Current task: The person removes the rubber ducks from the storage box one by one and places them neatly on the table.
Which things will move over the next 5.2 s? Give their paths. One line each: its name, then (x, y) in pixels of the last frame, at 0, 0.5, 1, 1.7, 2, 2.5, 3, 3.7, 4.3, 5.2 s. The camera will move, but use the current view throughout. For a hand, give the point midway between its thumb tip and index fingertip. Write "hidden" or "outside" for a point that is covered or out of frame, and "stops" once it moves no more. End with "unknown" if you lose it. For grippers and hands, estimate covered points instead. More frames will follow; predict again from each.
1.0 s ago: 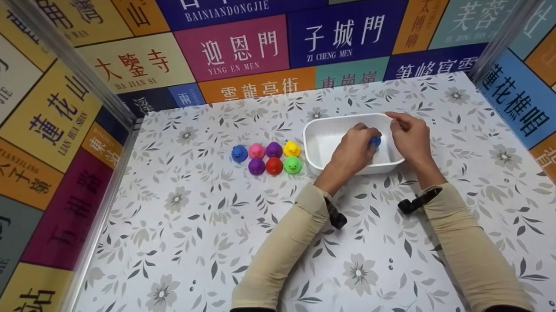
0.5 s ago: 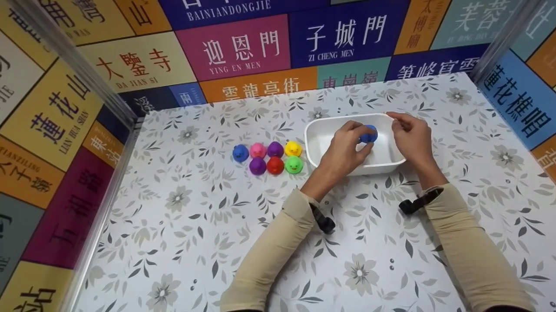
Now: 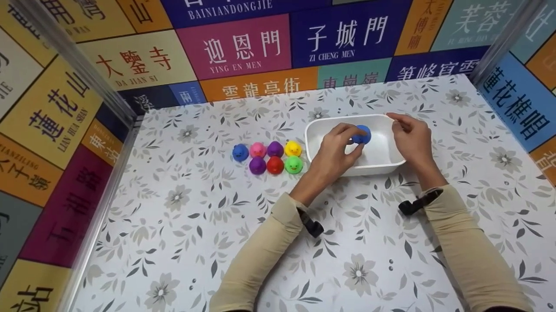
blue rubber duck: (361, 135) (341, 133) (332, 130) (312, 132) (301, 133) (287, 134) (277, 137) (259, 143) (245, 149) (240, 163)
left hand: (370, 137) (350, 134) (339, 132) (319, 132) (309, 133) (295, 135) (283, 137) (267, 142) (253, 144) (250, 159)

